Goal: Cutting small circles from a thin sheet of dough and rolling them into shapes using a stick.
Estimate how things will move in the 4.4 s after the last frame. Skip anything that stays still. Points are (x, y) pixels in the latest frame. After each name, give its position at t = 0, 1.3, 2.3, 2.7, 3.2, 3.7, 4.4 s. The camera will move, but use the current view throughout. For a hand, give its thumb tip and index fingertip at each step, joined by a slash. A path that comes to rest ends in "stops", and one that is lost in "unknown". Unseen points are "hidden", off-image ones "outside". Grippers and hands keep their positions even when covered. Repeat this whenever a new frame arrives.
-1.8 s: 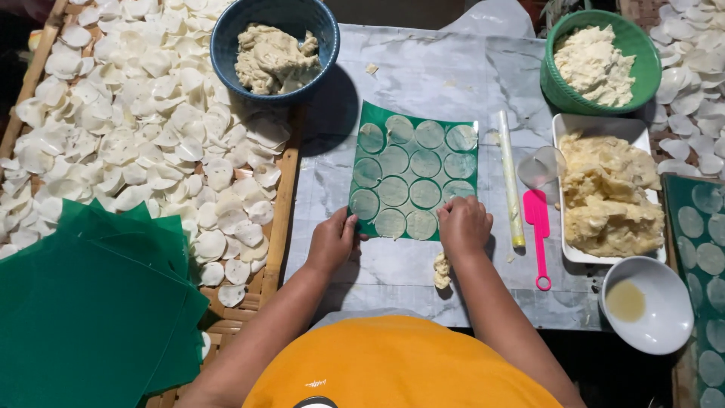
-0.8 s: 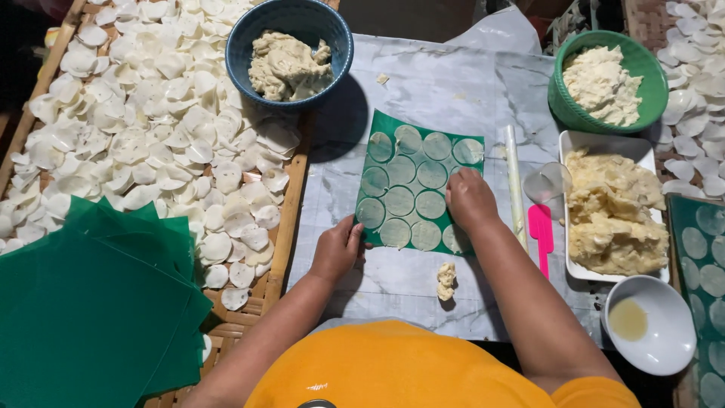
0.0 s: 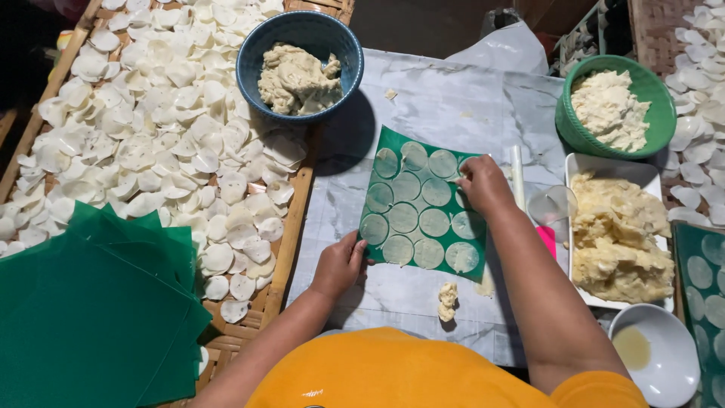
right hand: (461, 183)/(464, 173) (426, 176)/(433, 175) (457, 131)/(459, 128) (405, 169)/(404, 160) (430, 162)/(430, 157) (376, 177)/(377, 171) (408, 168)/(404, 164)

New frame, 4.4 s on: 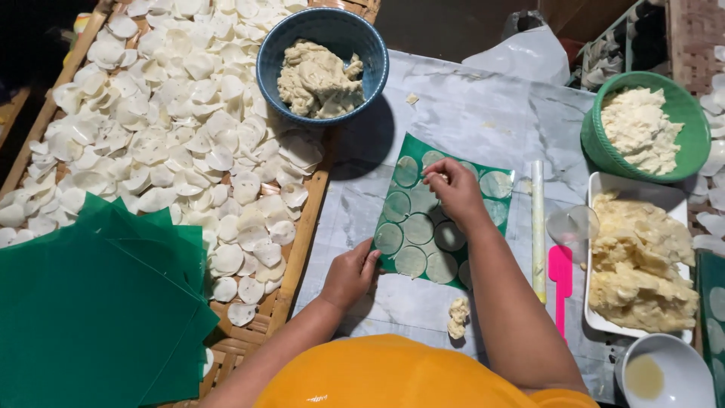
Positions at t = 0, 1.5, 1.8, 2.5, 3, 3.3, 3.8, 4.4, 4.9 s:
right hand: (429, 178)/(425, 173) (436, 212)/(436, 207) (414, 210)/(414, 202) (407, 215)/(413, 212) (474, 218)/(476, 213) (432, 221)/(436, 218) (494, 213)/(502, 204) (405, 260)/(406, 255) (420, 237)/(423, 234)

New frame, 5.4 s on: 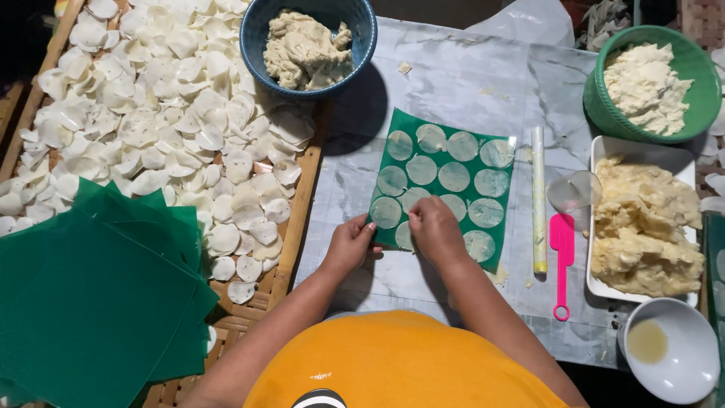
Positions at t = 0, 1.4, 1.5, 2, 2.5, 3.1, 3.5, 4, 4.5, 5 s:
green plastic sheet with dough circles: (442, 190) (439, 173) (439, 171) (438, 174) (439, 173) (440, 172) (438, 167) (445, 171) (454, 174) (506, 191)
small lump of dough scraps: (459, 290) (459, 290) (459, 290) (459, 290) (459, 290) (459, 290) (459, 290) (463, 288) (496, 272) hidden
left hand: (373, 226)/(376, 217) (370, 212)/(371, 202) (370, 212)/(371, 202) (371, 213)/(371, 203) (370, 214)/(370, 204) (372, 213)/(372, 204) (370, 211)/(371, 202) (375, 216)/(381, 204) (379, 214)/(385, 205) (428, 242)/(428, 241)
right hand: (411, 217)/(413, 215) (490, 203)/(486, 202) (476, 191)/(480, 193) (465, 182)/(468, 178) (415, 180)/(418, 178) (408, 171)/(412, 168) (414, 138)/(413, 140) (466, 277)/(468, 260) (484, 282)/(495, 263) (493, 250)/(476, 246)

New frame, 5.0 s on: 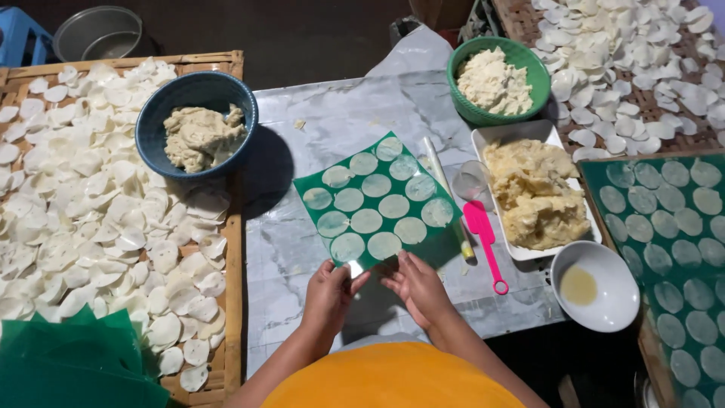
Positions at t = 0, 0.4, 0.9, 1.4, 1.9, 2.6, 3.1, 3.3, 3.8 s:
green plastic sheet with dough circles: (377, 203) (390, 203) (465, 194) outside outside outside outside hidden hidden
small lump of dough scraps: hidden hidden hidden (415, 263) (385, 269) (394, 263) (415, 261) (418, 266) (340, 275)
left hand: (345, 267)/(345, 267) (364, 277)/(357, 244) (398, 286)/(395, 249) (420, 308)/(434, 287) (379, 304)/(391, 285) (386, 294)/(399, 275) (409, 307)/(411, 257) (397, 285)/(404, 252) (309, 295)/(293, 268)
right hand: (404, 256)/(390, 257) (394, 274)/(407, 254) (479, 262)/(473, 246) (689, 347)/(716, 336) outside outside (617, 392)/(611, 389) (552, 322)/(541, 320) (335, 300)/(329, 259)

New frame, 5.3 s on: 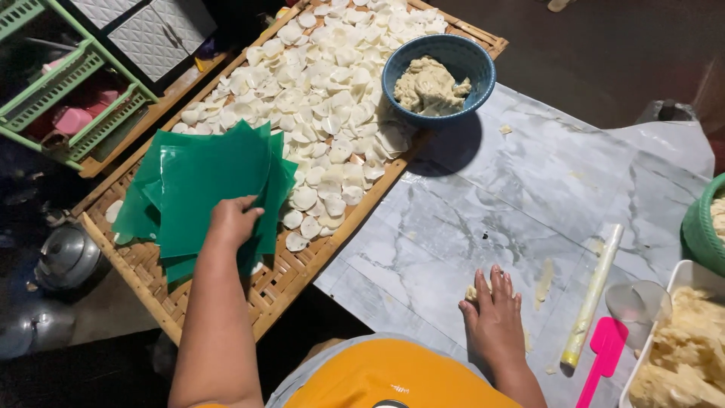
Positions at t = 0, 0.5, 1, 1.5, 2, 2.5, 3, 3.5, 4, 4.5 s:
plain green plastic sheet: (210, 190) (450, 145) (501, 276) (490, 274) stops
white rolling stick: (592, 296) (592, 296) (592, 296) (592, 296) (592, 296) (592, 296) (592, 296) (592, 296) (592, 296) (580, 316)
small lump of dough scraps: (472, 294) (521, 311) (545, 291) (508, 274) (508, 274) (508, 274) (508, 274) (508, 274) hidden hidden
handful of pale dough: hidden hidden hidden hidden hidden hidden (449, 107) (548, 220) hidden hidden
left hand: (257, 213)/(252, 200) (375, 205)/(403, 199) (431, 298)/(447, 303) (426, 162)/(437, 137) (441, 122)/(457, 99) (440, 119)/(455, 108) (441, 131)/(453, 110) (449, 128)/(463, 91) (531, 280)/(540, 273) (510, 293)/(527, 280)
right hand: (464, 304)/(479, 274) (516, 311)/(520, 303) (537, 295)/(548, 287) (489, 176)/(493, 178) (448, 123)/(450, 129) (448, 117)/(450, 123) (442, 108)/(443, 114) (553, 232)/(551, 233) (513, 301)/(522, 284) (569, 353)/(591, 344)

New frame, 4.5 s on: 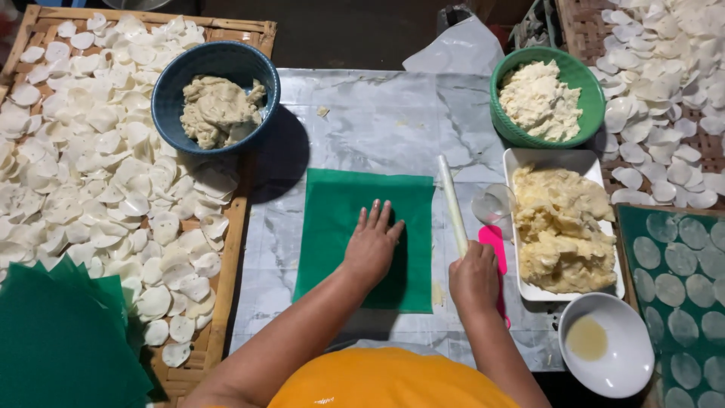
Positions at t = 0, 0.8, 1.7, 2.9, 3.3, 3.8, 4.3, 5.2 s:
white rolling stick: (457, 221) (428, 218) (393, 254) (392, 250) (389, 243) (389, 241) (394, 237) (391, 253)
left hand: (394, 243)/(401, 224) (374, 212)/(359, 180) (360, 235)/(351, 203) (359, 243)/(354, 217) (359, 240)/(350, 209) (358, 241)/(348, 211) (359, 235)/(349, 202) (351, 264)/(353, 256)
right hand: (460, 261)/(470, 245) (445, 259)/(455, 239) (398, 252)/(422, 221) (420, 229)/(423, 200) (413, 229)/(422, 197) (409, 231)/(425, 200) (410, 222)/(430, 195) (412, 242)/(424, 258)

